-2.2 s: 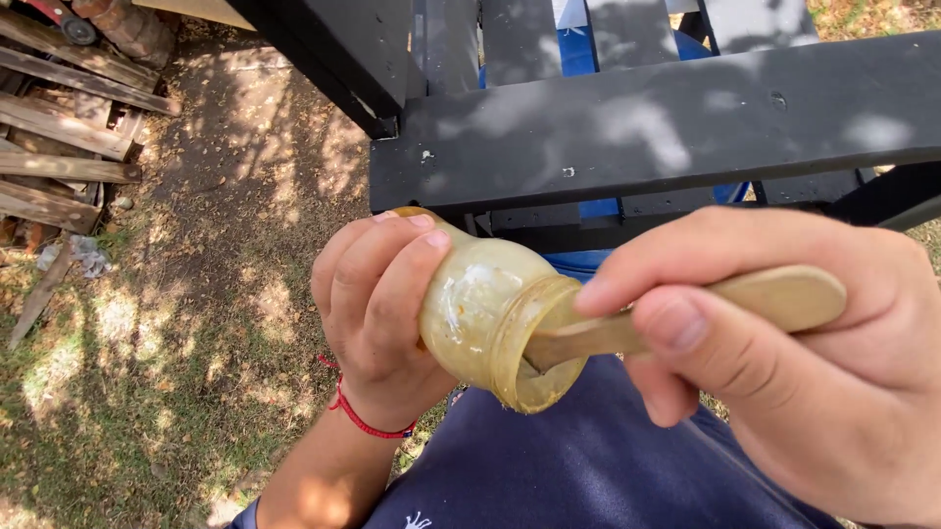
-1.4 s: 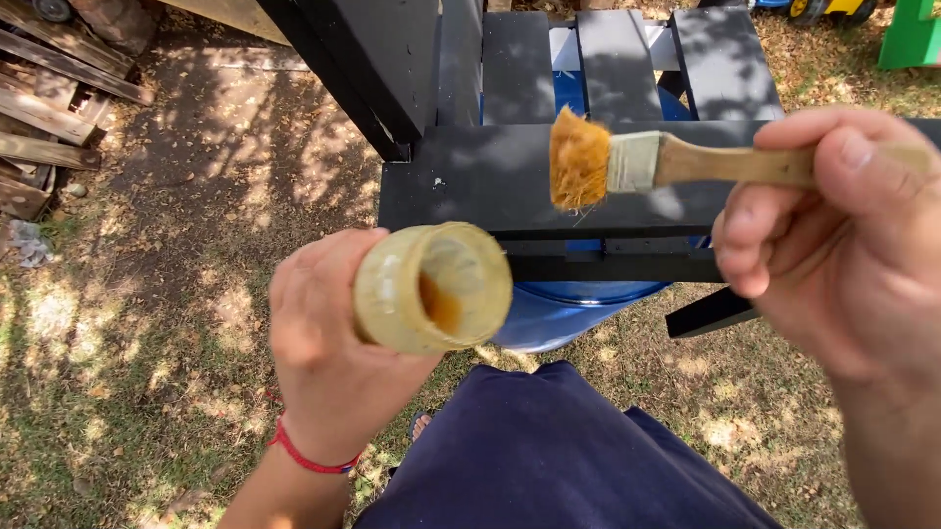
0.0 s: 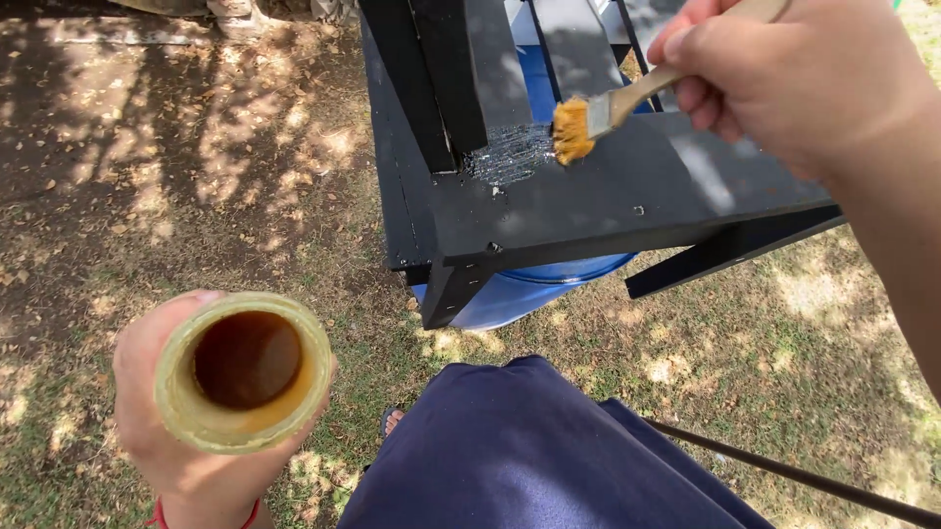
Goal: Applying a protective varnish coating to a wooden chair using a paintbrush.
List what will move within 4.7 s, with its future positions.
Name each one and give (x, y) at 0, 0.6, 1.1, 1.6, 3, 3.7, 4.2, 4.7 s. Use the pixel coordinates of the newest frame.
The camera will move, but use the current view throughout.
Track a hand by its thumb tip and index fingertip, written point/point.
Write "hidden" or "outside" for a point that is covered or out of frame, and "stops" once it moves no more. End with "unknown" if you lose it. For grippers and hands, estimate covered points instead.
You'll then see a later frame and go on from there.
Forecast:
glass varnish jar: (244, 367) (217, 366) (237, 357) (254, 349) hidden hidden (192, 359) (131, 381)
wooden-handled paintbrush: (662, 76) (831, 75) (604, 60) (792, 103) (563, 133) (588, 187) (555, 197) (637, 168)
left hand: (324, 356)/(219, 309) (267, 421)/(207, 292) unknown
right hand: (663, 44)/(660, 68) (842, 51)/(833, 69) (623, 6)/(595, 57) (783, 84)/(766, 116) (575, 99)/(573, 105) (603, 144)/(589, 215) (543, 164)/(546, 207) (651, 121)/(623, 156)

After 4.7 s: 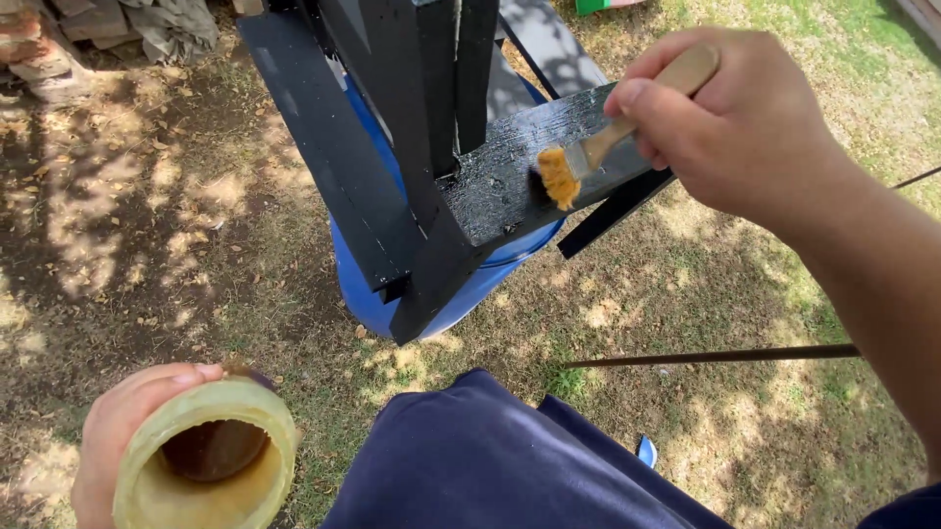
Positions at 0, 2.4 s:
wooden-handled paintbrush: (625, 126) (800, 14)
right hand: (628, 89)/(612, 120) outside/(798, 11)

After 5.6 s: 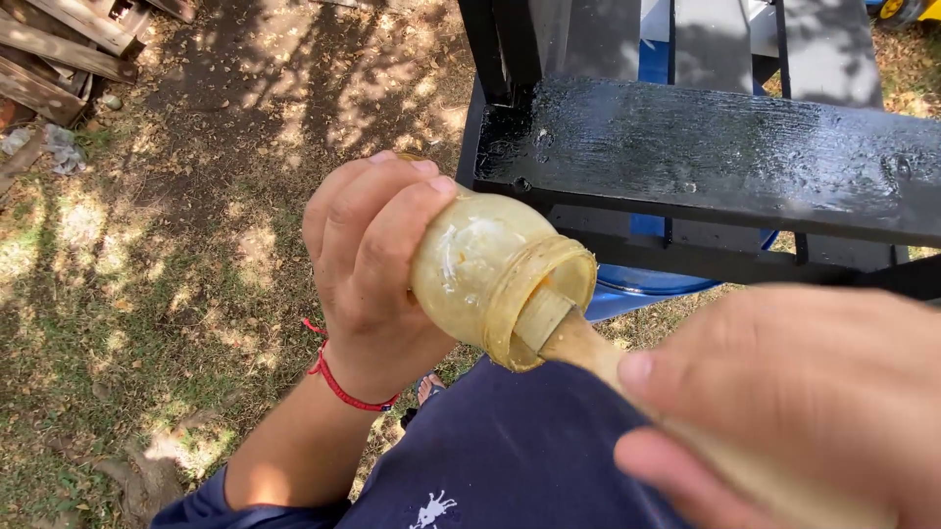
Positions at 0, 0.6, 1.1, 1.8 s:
glass varnish jar: (488, 270) (477, 267) (487, 249) (451, 201)
left hand: (479, 223)/(444, 193) (474, 230)/(431, 190) (471, 203)/(439, 180) (484, 211)/(417, 155)

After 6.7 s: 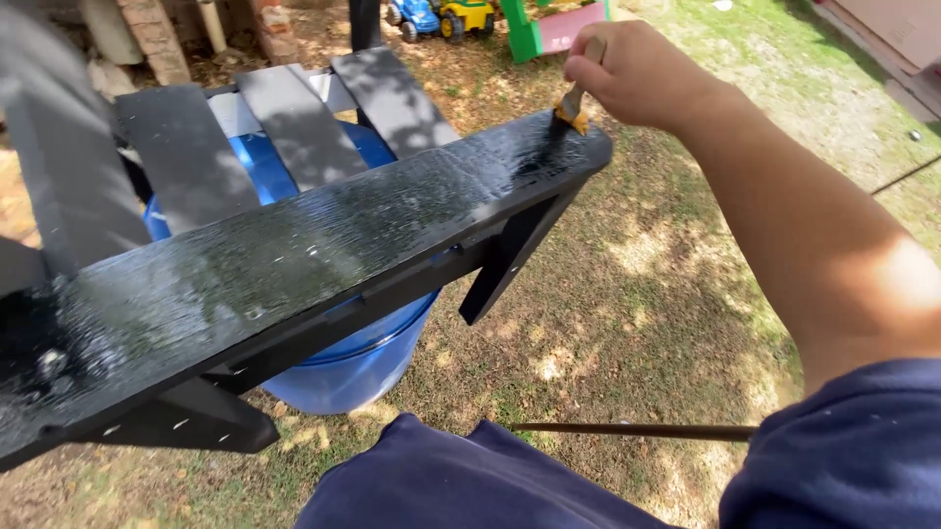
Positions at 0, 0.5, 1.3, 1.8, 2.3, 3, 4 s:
wooden-handled paintbrush: (581, 81) (495, 105) (387, 137) (101, 284) (167, 301) (17, 341) (153, 349)
right hand: (565, 64)/(577, 83) (481, 64)/(507, 110) (354, 89)/(399, 137) (100, 246)/(79, 276) (160, 255)/(148, 290) outside (122, 325)/(144, 325)

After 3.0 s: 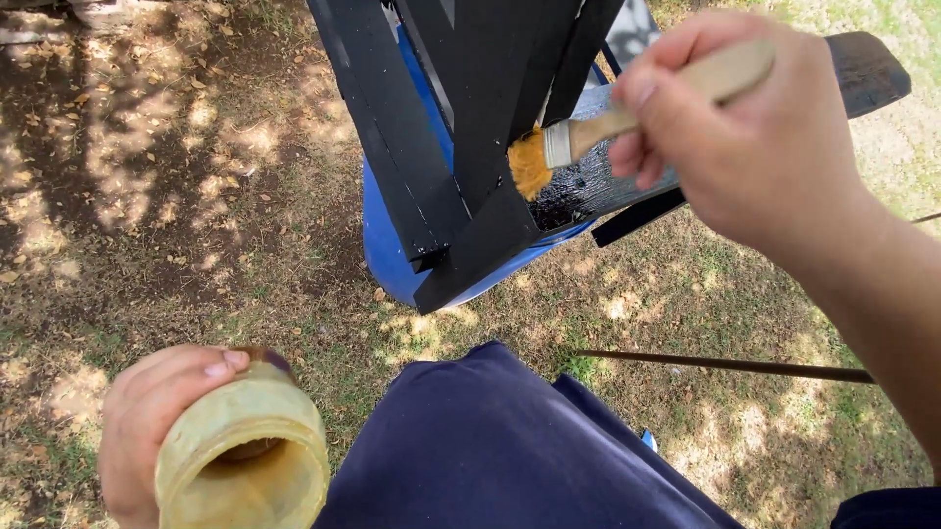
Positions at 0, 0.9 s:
glass varnish jar: (244, 444) (227, 387)
wooden-handled paintbrush: (632, 118) (755, 140)
left hand: (239, 415)/(227, 372) (275, 426)/(202, 341)
right hand: (630, 76)/(618, 107) (751, 114)/(732, 123)

